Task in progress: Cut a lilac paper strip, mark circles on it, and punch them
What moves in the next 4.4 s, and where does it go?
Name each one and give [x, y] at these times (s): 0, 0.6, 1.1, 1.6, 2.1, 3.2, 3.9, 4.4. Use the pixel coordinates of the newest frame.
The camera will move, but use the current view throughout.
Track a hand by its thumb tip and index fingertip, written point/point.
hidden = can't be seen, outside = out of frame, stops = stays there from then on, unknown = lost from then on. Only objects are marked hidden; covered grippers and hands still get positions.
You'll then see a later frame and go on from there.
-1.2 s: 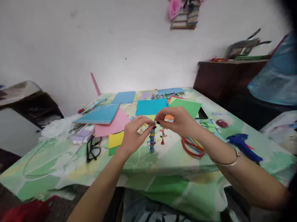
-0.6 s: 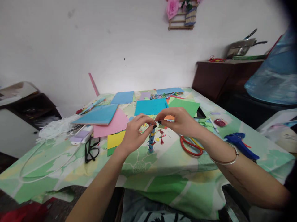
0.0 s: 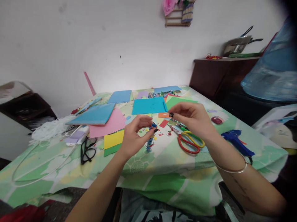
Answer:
blue decorated paper tube: [150, 139] [143, 138] [143, 142] [150, 146] [146, 146] [147, 146] [149, 147] [150, 146]
paper flower strand with red tassel: [170, 125] [158, 140] stops
blue hot glue gun: [235, 139] [235, 139] [234, 138] [249, 135] [208, 164] [201, 167] [203, 167] [201, 169]
left hand: [154, 130]/[151, 121] [150, 137]/[150, 132] [149, 142]/[151, 138] [156, 146]/[160, 143] [158, 153]/[166, 150] [161, 153]/[167, 151] [163, 154]/[169, 151] [163, 154]/[170, 151]
right hand: [173, 116]/[169, 114] [183, 129]/[178, 126] [232, 142]/[240, 141] [257, 140]/[236, 140] [213, 179]/[201, 180] [208, 179]/[207, 184] [215, 183]/[206, 181] [212, 186]/[204, 181]

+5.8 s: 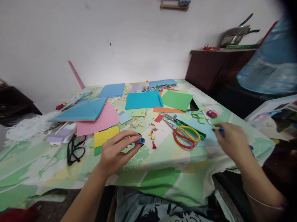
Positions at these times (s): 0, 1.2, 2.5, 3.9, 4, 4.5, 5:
blue decorated paper tube: [136, 141] [134, 142] [140, 145] [129, 142] [129, 142] [137, 147] [133, 147]
paper flower strand with red tassel: [152, 138] [151, 138] [157, 156] [154, 157] [155, 159] [156, 157] [157, 156]
left hand: [139, 143]/[143, 139] [137, 144]/[140, 140] [144, 147]/[148, 143] [145, 149]/[149, 148] [145, 149]/[149, 147] [146, 152]/[146, 145] [146, 151]/[143, 149]

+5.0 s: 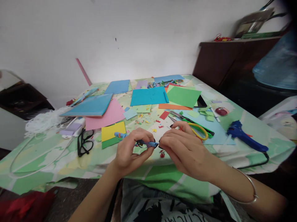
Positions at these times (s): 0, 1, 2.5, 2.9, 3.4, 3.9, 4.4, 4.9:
blue decorated paper tube: [139, 142] [144, 142] [138, 116] [145, 124] [146, 127] [144, 128] [144, 131] [141, 130]
paper flower strand with red tassel: [162, 152] [162, 154] [149, 124] [161, 138] [163, 142] [157, 139] [163, 145] [163, 141]
left hand: [151, 147]/[149, 144] [152, 148]/[152, 141] [144, 118]/[140, 110] [153, 129]/[154, 122] [154, 132]/[156, 126] [152, 133]/[153, 124] [154, 135]/[156, 128] [151, 133]/[153, 128]
right hand: [166, 146]/[163, 150] [170, 145]/[160, 146] [227, 85]/[245, 80] [171, 126]/[169, 120] [164, 130]/[163, 131] [173, 137]/[162, 131] [169, 139]/[159, 132] [173, 136]/[161, 130]

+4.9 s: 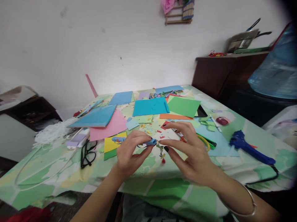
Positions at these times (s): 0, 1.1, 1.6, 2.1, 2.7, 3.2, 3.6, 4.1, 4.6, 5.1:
blue decorated paper tube: [142, 142] [142, 134] [150, 121] [150, 122] [150, 124] [150, 124] [152, 124] [151, 126] [151, 125] [146, 120]
paper flower strand with red tassel: [162, 153] [160, 144] [155, 119] [150, 121] [152, 121] [153, 122] [156, 124] [161, 124] [156, 121] [145, 118]
left hand: [151, 145]/[152, 141] [152, 135]/[153, 131] [152, 108]/[147, 106] [150, 112]/[144, 105] [148, 113]/[147, 107] [151, 115]/[150, 108] [151, 116]/[150, 109] [155, 118]/[154, 111] [153, 117]/[151, 110] [143, 112]/[142, 105]
right hand: [171, 148]/[160, 143] [165, 133]/[155, 134] [161, 108]/[158, 106] [152, 123]/[152, 116] [156, 119]/[155, 116] [155, 121]/[153, 118] [156, 122]/[155, 118] [161, 118]/[160, 117] [159, 116]/[157, 115] [159, 124]/[155, 117]

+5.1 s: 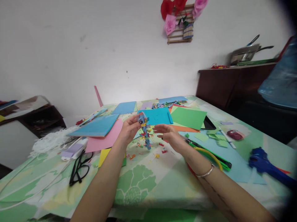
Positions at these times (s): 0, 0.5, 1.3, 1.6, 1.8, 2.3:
blue decorated paper tube: [145, 131] [147, 132] [150, 126] stops
paper flower strand with red tassel: [145, 128] [152, 130] [152, 119] stops
left hand: [143, 122]/[143, 114] [146, 122]/[144, 115] [150, 126]/[149, 115] [151, 126]/[149, 115] [151, 126]/[148, 115] [150, 127]/[146, 116]
right hand: [161, 136]/[156, 128] [153, 149]/[149, 135] [153, 143]/[153, 130] stops

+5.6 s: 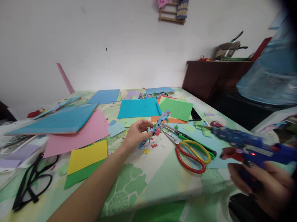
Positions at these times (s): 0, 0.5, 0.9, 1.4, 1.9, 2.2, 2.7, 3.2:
paper flower strand with red tassel: [161, 125] [173, 124] [175, 123] [175, 122] stops
left hand: [156, 134]/[153, 126] [158, 138]/[155, 131] stops

